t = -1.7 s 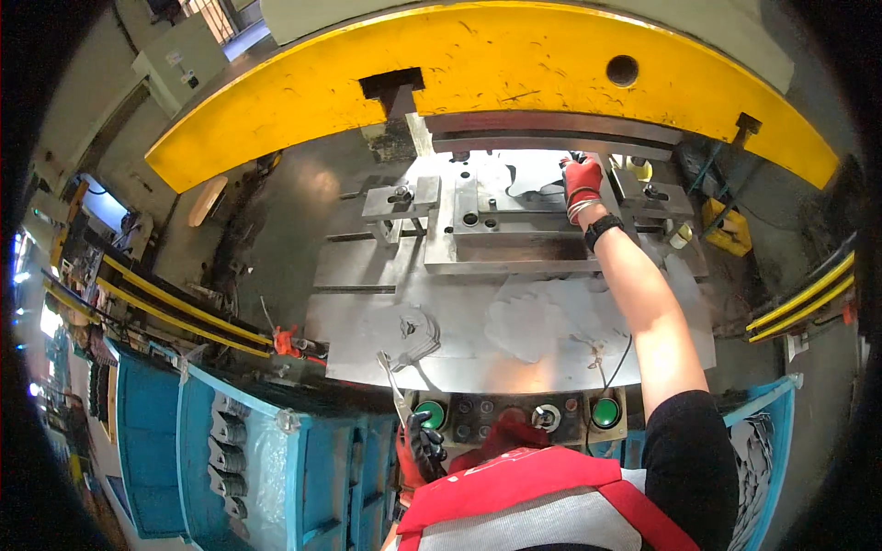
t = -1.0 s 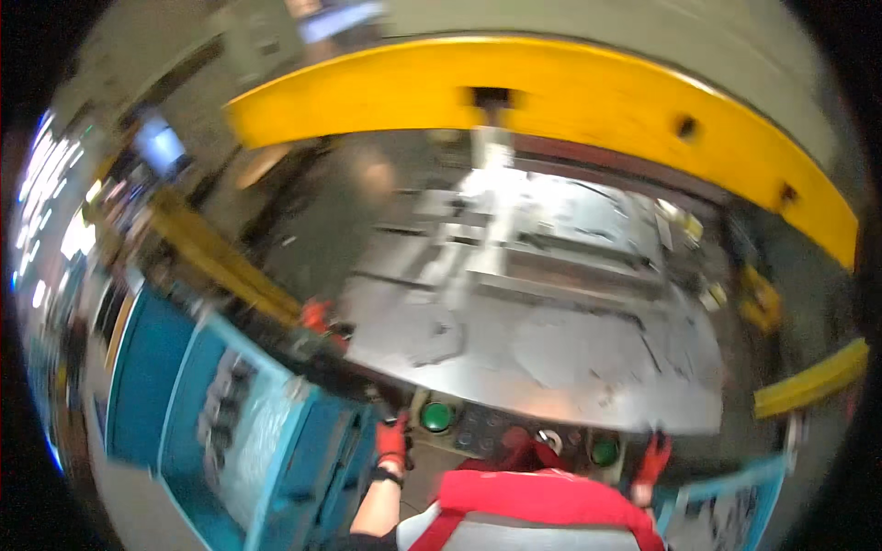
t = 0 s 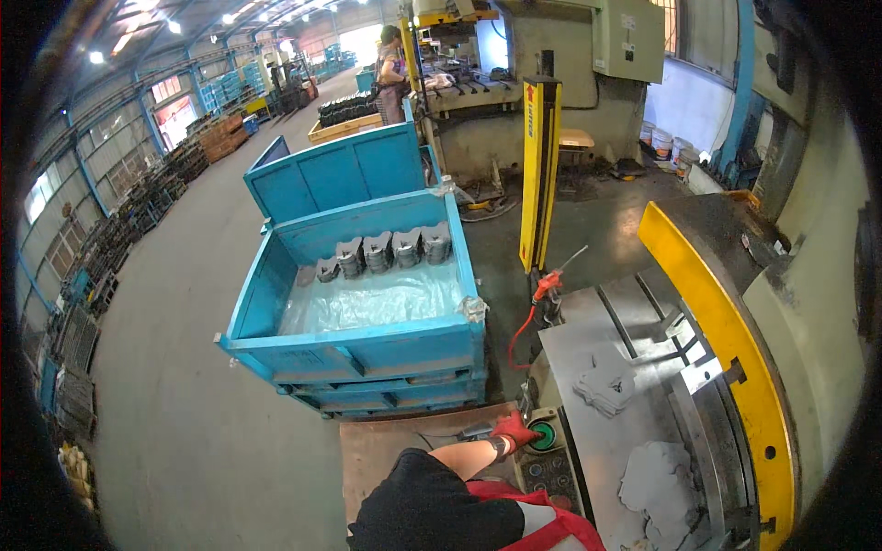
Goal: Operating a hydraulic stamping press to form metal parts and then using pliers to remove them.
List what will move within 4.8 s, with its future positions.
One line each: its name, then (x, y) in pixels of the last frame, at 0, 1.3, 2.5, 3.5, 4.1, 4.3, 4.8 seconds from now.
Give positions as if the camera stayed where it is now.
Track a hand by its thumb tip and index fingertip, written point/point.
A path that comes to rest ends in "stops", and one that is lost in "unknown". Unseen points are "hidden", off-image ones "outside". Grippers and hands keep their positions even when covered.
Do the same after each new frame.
long metal pliers: (499, 424) (742, 405) (570, 391) (515, 372) (509, 391) (513, 397) (508, 392)
flat gray metal plate: hidden (767, 403) (628, 383) stops
flat gray metal plate: (650, 478) (650, 478) (738, 461) (763, 406) stops
left hand: (542, 433)/(517, 415) (737, 403)/(722, 429) (559, 399)/(554, 413) (523, 383)/(516, 382) (519, 417)/(505, 399) (523, 423)/(512, 404) (512, 423)/(505, 397)
right hand: (605, 514)/(616, 513) outside (759, 482)/(764, 473) (701, 539)/(711, 535) outside stops

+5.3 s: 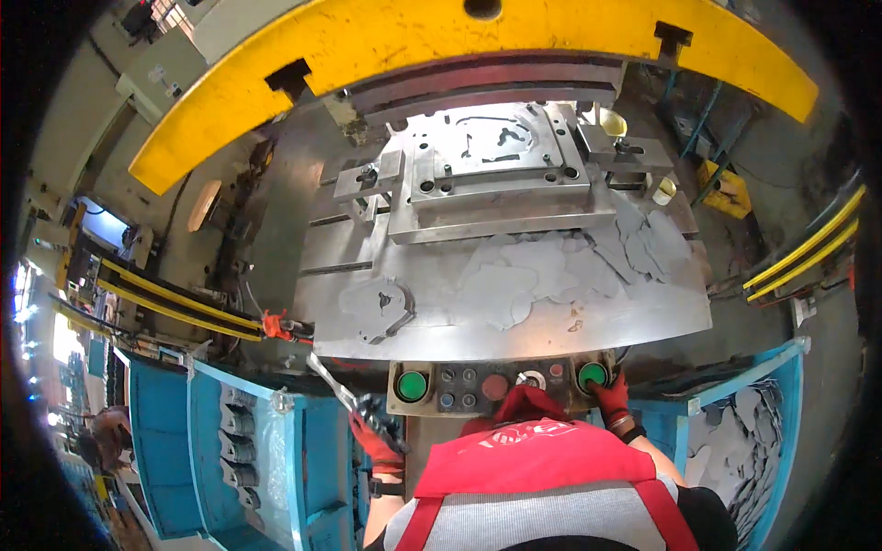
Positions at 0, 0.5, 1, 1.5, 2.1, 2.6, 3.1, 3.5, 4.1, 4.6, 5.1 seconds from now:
long metal pliers: (345, 397) (474, 176) (424, 236) (373, 355) (363, 358) (361, 360) (352, 370) (343, 392) (375, 391) (378, 389) (338, 395)
flat gray metal plate: (493, 138) (493, 138) (442, 167) (374, 306) stops
flat gray metal plate: (498, 293) (498, 293) (498, 293) (493, 301) (541, 260) (530, 138) (500, 138) (375, 307) stops
left hand: (365, 410)/(365, 399) (465, 184)/(486, 202) (418, 252)/(447, 271) (372, 370)/(394, 379) (363, 372)/(378, 377) (363, 374)/(383, 380) (357, 386)/(378, 389) (346, 393)/(359, 395) (404, 390)/(388, 391) (409, 394)/(390, 392) (357, 405)/(363, 394)
right hand: (586, 386)/(620, 366) (597, 390)/(615, 373) (530, 343)/(540, 309) (467, 365)/(463, 323) (569, 236)/(562, 222) (565, 127)/(564, 120) (518, 135)/(529, 124) (637, 286)/(642, 269) (591, 381)/(604, 370) stops

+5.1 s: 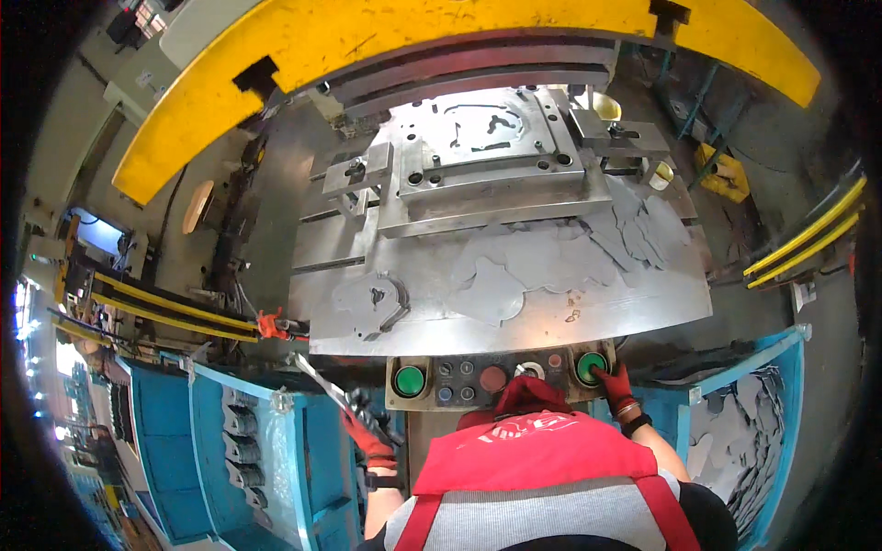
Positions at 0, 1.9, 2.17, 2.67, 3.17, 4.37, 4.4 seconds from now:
long metal pliers: (336, 394) (354, 351) (363, 338) (342, 376) (340, 396) (378, 386) (378, 387)
flat gray metal plate: (488, 292) (590, 244) (555, 144) (488, 126) (479, 128) stops
left hand: (355, 403)/(361, 392) (358, 363)/(370, 365) (363, 356)/(384, 358) (349, 392)/(365, 393) (349, 398)/(353, 397) (408, 385)/(389, 390) (406, 387)/(388, 392)
right hand: (593, 370)/(605, 358) (631, 230)/(626, 212) (601, 132)/(596, 127) (509, 102)/(515, 103) (596, 271)/(594, 250) (587, 375)/(622, 354) (587, 375)/(622, 354)

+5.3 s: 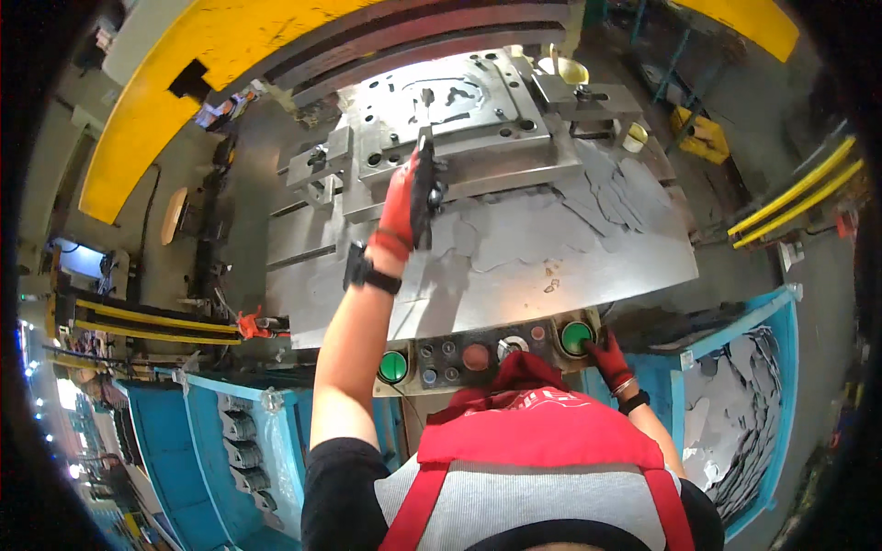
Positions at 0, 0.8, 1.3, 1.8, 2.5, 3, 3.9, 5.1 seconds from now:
long metal pliers: (425, 138) (376, 173) (338, 342) (346, 340) (325, 375) (337, 389) (365, 374) (428, 137)
flat gray metal plate: (445, 99) (394, 110) (331, 281) (345, 289) (345, 289) (345, 289) (345, 289) hidden
flat gray metal plate: (504, 234) (508, 241) (515, 241) (543, 143) (457, 99) (450, 99) stops
left hand: (418, 151)/(443, 170) (373, 195)/(402, 213) (339, 359)/(363, 363) (351, 354)/(364, 357) (331, 387)/(348, 389) (347, 390)/(350, 390) (393, 371)/(373, 374) (420, 150)/(447, 173)
right hand: (586, 345)/(603, 328) (517, 266)/(516, 229) (531, 243)/(521, 228) (577, 114)/(569, 107) (481, 71)/(488, 72) (586, 228)/(586, 206) (579, 342)/(595, 326) (584, 345)/(597, 330)

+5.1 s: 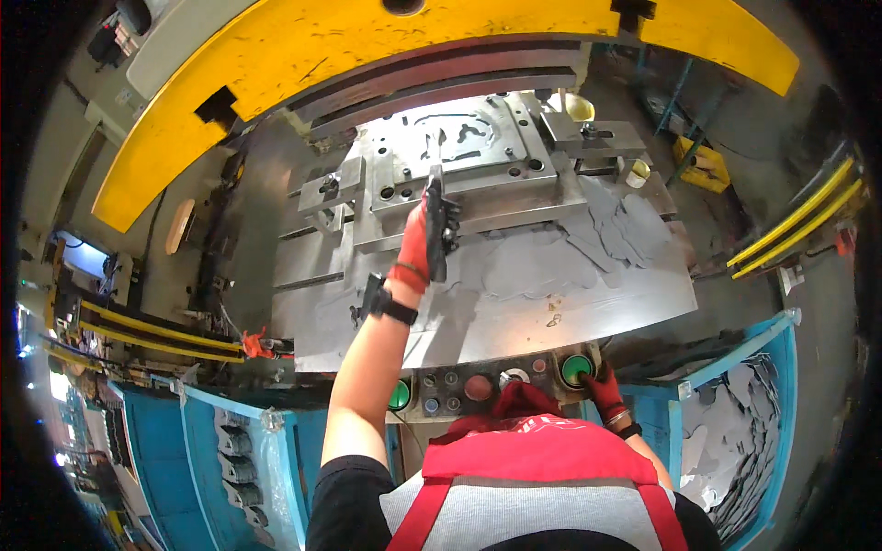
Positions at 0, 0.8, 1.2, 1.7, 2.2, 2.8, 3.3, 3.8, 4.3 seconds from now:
long metal pliers: (436, 176) (362, 357) (354, 371) (349, 372) (334, 396) (372, 407) (367, 399) (365, 398) (318, 383)
flat gray metal plate: (458, 135) (361, 288) (348, 321) stops
flat gray metal plate: (518, 266) (504, 281) (542, 254) (524, 133) (461, 134) (453, 137) stops
left hand: (428, 189)/(453, 212) (360, 375)/(384, 386) (358, 387)/(374, 396) (350, 387)/(368, 394) (340, 408)/(358, 412) (374, 404)/(374, 405) (395, 401)/(379, 403) (395, 396)/(378, 404) (333, 398)/(348, 391)
right hand: (582, 376)/(595, 361) (499, 305)/(493, 275) (572, 228)/(563, 208) (567, 110)/(563, 106) (488, 116)/(499, 114) (624, 354)/(628, 345) (582, 370)/(592, 358) stops

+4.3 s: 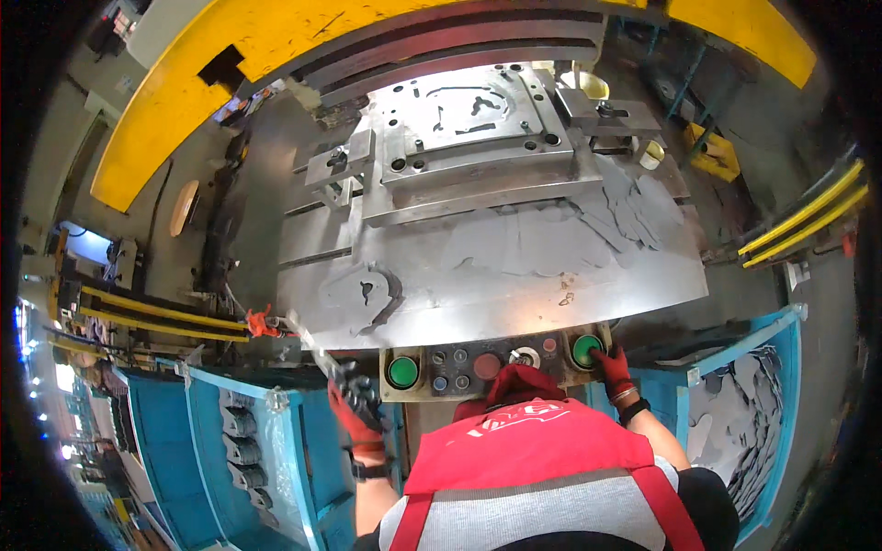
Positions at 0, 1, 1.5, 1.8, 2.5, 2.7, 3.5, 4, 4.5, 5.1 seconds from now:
long metal pliers: (324, 361) (390, 243) (361, 352) (351, 356) (333, 381) (329, 378) (372, 379) (373, 377) (376, 398) (429, 187)
flat gray metal plate: (466, 110) (404, 162) (349, 301) (356, 297) stops
flat gray metal plate: (535, 248) (548, 250) (600, 226) (632, 166) (479, 102) (472, 108) (464, 113) stops
left hand: (338, 376)/(354, 369) (387, 260)/(414, 280) (362, 367)/(382, 376) (359, 369)/(372, 373) (337, 396)/(359, 400) (335, 391)/(357, 392) (398, 381)/(385, 379) (402, 377)/(384, 380) (382, 390)/(378, 391) (424, 207)/(454, 223)
right hand: (592, 351)/(601, 337) (549, 273)/(551, 235) (637, 210)/(634, 193) (684, 153)/(673, 143) (494, 80)/(503, 83) (498, 88)/(505, 85) (590, 349)/(602, 338) stops

